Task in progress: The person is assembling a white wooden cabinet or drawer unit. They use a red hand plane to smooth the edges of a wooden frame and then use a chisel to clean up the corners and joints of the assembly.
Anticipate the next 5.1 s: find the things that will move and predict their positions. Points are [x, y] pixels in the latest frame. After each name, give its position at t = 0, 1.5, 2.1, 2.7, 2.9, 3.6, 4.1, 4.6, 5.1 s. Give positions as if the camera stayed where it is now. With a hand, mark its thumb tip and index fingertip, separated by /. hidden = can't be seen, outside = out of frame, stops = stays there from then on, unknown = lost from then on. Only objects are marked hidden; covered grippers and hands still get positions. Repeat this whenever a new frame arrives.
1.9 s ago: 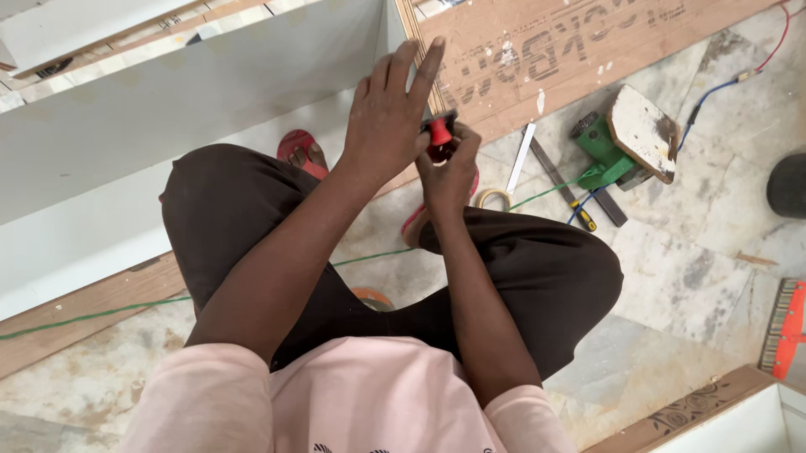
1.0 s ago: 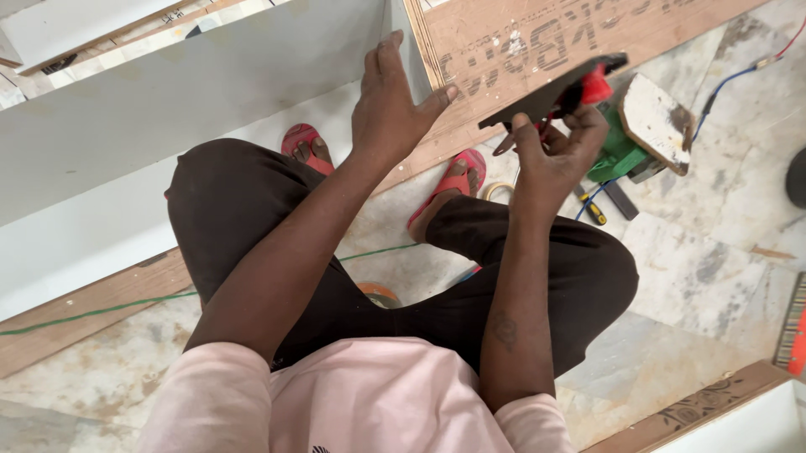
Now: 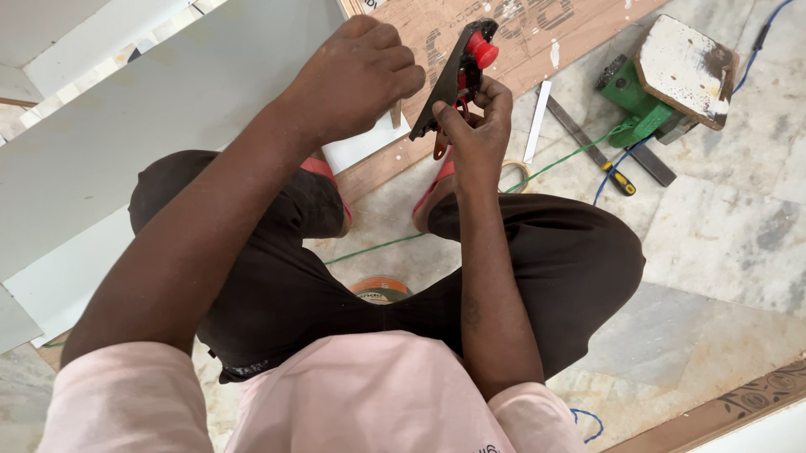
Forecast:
red and black hand plane: [458, 81] [437, 108] [446, 110] [446, 116] [440, 113] [448, 104] [463, 95] [554, 72] [542, 62]
left hand: [394, 85]/[401, 86] [395, 72]/[409, 50] [404, 82]/[423, 77] [405, 88]/[425, 95] [413, 100]/[425, 81] [412, 99]/[424, 84] [408, 100]/[424, 83] [406, 108]/[418, 106] [376, 75]/[331, 88]
right hand: [440, 106]/[472, 79] [422, 134]/[457, 99] [424, 134]/[466, 100] [427, 139]/[464, 106] [421, 139]/[460, 108] [422, 134]/[464, 105] [434, 126]/[488, 91] [528, 98]/[581, 60] [519, 94]/[562, 58]

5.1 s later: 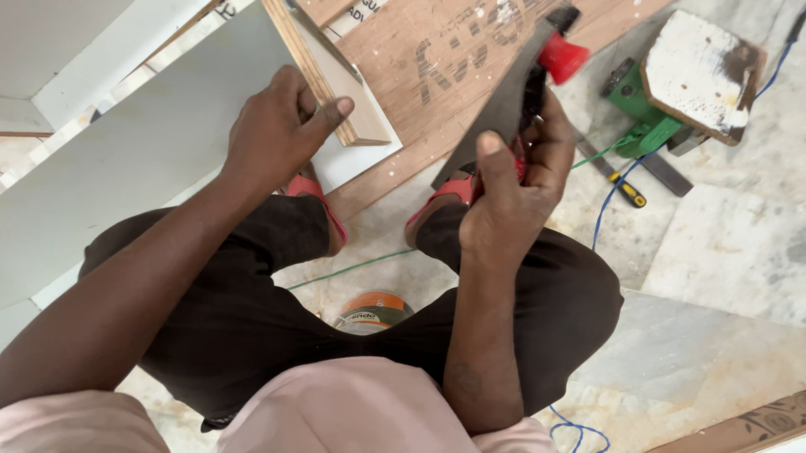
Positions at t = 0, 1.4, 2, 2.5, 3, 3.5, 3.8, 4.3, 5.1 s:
red and black hand plane: [514, 103] [411, 118] [410, 110] [404, 95] [405, 115] [411, 139] [408, 108] [448, 78] [581, 119]
left hand: [347, 106]/[301, 118] [396, 115]/[395, 81] [392, 100]/[388, 69] [380, 72]/[369, 39] [383, 108]/[380, 75] [386, 128]/[387, 96] [380, 89]/[377, 63] [385, 19]/outside [420, 201]/[419, 194]
right hand: [487, 138]/[539, 97] [406, 159]/[424, 96] [402, 146]/[417, 83] [397, 126]/[405, 57] [398, 155]/[402, 85] [401, 164]/[404, 95] [397, 142]/[400, 73] [438, 105]/[474, 31] [635, 110]/[594, 89]

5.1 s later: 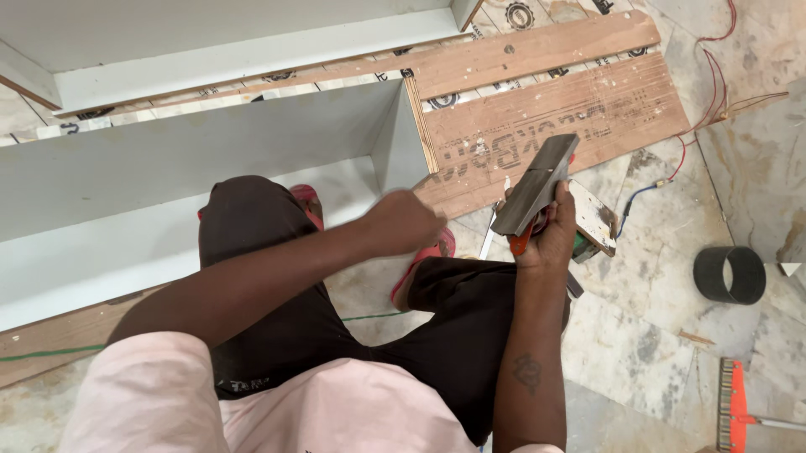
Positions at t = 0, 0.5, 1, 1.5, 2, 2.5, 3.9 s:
red and black hand plane: [535, 189] [532, 188] [529, 182] [519, 187] [513, 184] [500, 178] [484, 168]
left hand: [428, 234]/[425, 230] [417, 144]/[430, 112] [413, 113]/[430, 113] [420, 97]/[421, 102] [428, 131]/[421, 131] [424, 106]/[429, 105] [411, 73]/[405, 75]
right hand: [565, 185]/[540, 175] [563, 181]/[518, 175] [557, 177]/[514, 169] [533, 177]/[495, 173] [520, 175]/[487, 173] [516, 165]/[484, 166] [465, 178]/[450, 172]

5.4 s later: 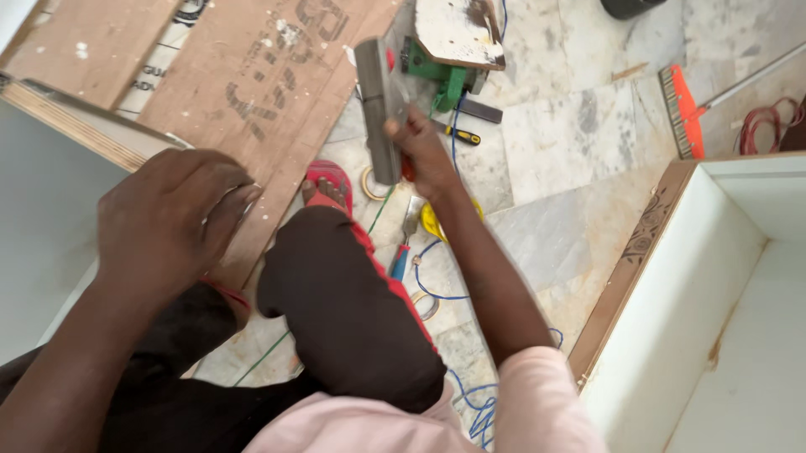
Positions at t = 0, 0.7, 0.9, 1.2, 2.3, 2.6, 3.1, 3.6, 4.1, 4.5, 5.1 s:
red and black hand plane: [380, 111] [370, 151] [372, 119] [393, 107] [400, 116] stops
chisel with blue and red handle: [405, 239] [405, 239] [405, 239] [405, 239] [418, 241] [410, 249] [407, 68] [168, 160] [142, 149] [135, 148] [153, 146]
left hand: [249, 189]/[237, 184] [251, 198]/[246, 181] [233, 184]/[225, 165] [229, 182]/[214, 162] [225, 180]/[208, 161] [186, 149]/[169, 140] [330, 195]/[332, 156] [297, 180]/[278, 119] [294, 175]/[256, 103] [301, 174]/[252, 99] [315, 190]/[261, 103]
right hand: [387, 124]/[381, 105] [357, 175]/[367, 173] [363, 158]/[375, 150] [398, 143]/[403, 136] [405, 266]/[429, 264] [400, 273]/[412, 270] [463, 122]/[454, 114] [337, 185]/[330, 146] [327, 174]/[317, 138] [322, 159]/[311, 129] [333, 159]/[319, 128]

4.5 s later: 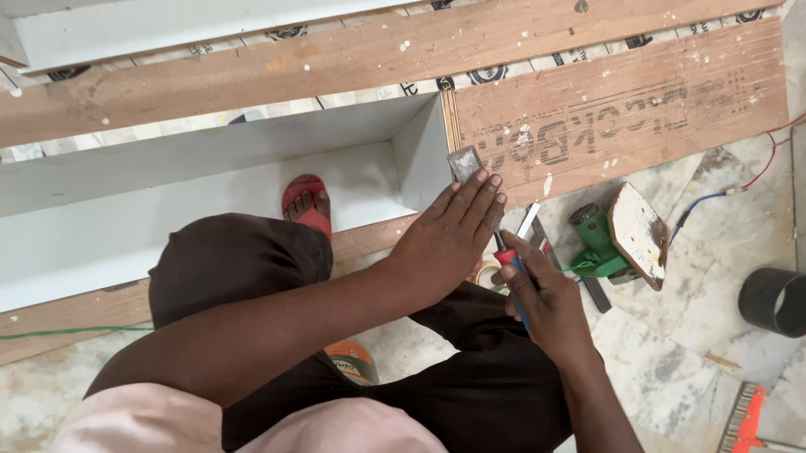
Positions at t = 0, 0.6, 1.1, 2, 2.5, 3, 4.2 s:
chisel with blue and red handle: [497, 242] [509, 250] [502, 253] [502, 267] [501, 269] [501, 279] [492, 259]
left hand: [476, 262]/[498, 198] [475, 280]/[499, 203] [481, 268]/[499, 194] [487, 269]/[501, 185] [486, 268]/[502, 182] [487, 266]/[502, 179] [491, 256]/[499, 170]
right hand: [506, 269]/[507, 237] [514, 274]/[512, 240] [512, 264]/[508, 233] [510, 263]/[509, 228] [511, 256]/[510, 224] [508, 254]/[509, 219] [505, 243]/[505, 210]

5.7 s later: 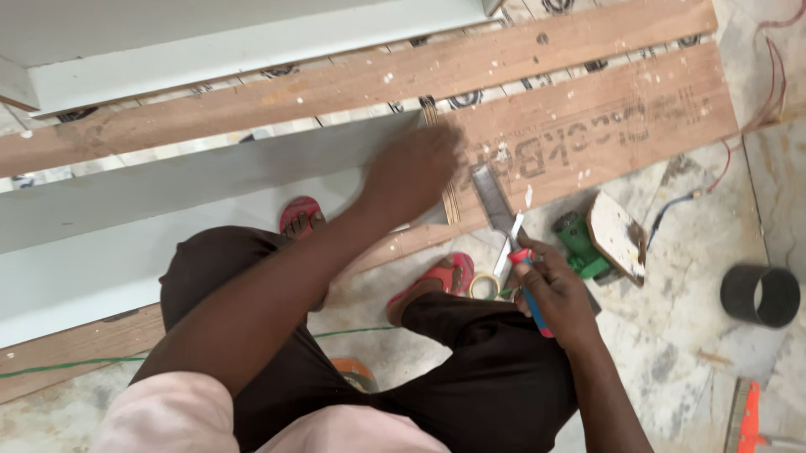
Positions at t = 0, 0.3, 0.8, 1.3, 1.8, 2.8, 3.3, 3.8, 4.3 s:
chisel with blue and red handle: [513, 244] [547, 255] [508, 269] [487, 267] [488, 261] [482, 247] stops
left hand: [458, 168]/[459, 139] [460, 184]/[454, 111] [474, 253]/[460, 265] [472, 242]/[474, 271] [470, 234]/[475, 263] [477, 239]/[481, 256] stops
right hand: [523, 267]/[521, 242] [548, 271]/[546, 257] [503, 285]/[513, 257] [485, 286]/[484, 249] [486, 278]/[484, 242] [479, 260]/[474, 223] stops

